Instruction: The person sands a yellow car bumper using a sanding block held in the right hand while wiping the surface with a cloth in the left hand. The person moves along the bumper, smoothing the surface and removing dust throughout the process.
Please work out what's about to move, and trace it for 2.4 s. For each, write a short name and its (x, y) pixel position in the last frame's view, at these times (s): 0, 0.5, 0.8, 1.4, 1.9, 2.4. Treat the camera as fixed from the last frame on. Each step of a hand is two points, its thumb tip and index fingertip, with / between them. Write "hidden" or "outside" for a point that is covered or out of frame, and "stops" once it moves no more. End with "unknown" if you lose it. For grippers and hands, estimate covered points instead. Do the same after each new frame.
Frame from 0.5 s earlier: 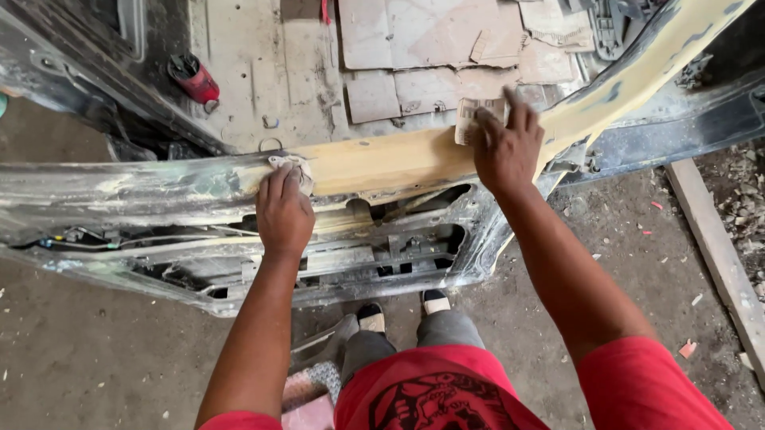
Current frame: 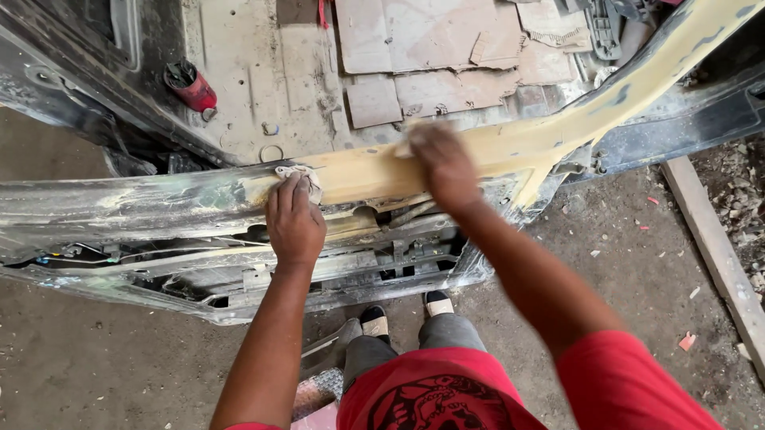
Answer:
beige sanding block: (418, 139) (522, 140) (376, 152) (341, 163) (357, 158) (422, 154)
crumpled white cloth: (300, 182) (304, 181) (338, 176) (312, 179) stops
left hand: (308, 201)/(303, 179) (311, 199)/(308, 180) (347, 193)/(344, 172) (325, 201)/(324, 185) (319, 202)/(316, 182) (320, 201)/(318, 182)
right hand: (418, 147)/(409, 135) (514, 144)/(505, 130) (392, 164)/(379, 144) (357, 173)/(337, 158) (362, 171)/(345, 156) (429, 150)/(420, 143)

